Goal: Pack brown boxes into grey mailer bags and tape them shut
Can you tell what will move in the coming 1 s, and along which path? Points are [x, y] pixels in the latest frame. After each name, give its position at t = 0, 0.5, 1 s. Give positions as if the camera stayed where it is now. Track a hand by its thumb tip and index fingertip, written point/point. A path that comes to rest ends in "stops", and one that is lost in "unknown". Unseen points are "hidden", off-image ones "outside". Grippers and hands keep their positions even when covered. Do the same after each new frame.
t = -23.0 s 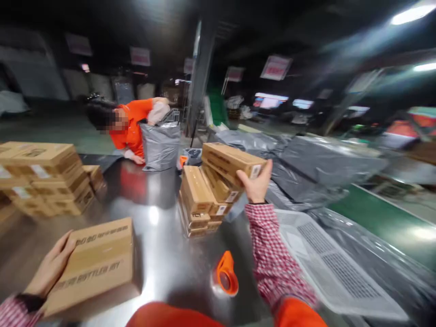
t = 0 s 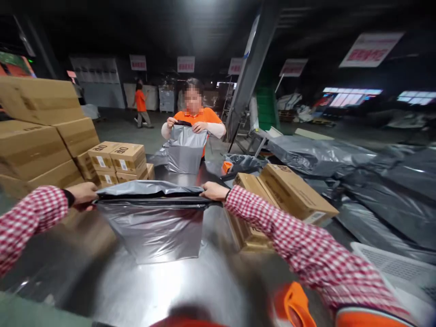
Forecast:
grey mailer bag: [155, 221] [128, 212] [147, 208]
right hand: [200, 196]/[202, 198] [198, 180]/[201, 169] [170, 176]/[178, 179]

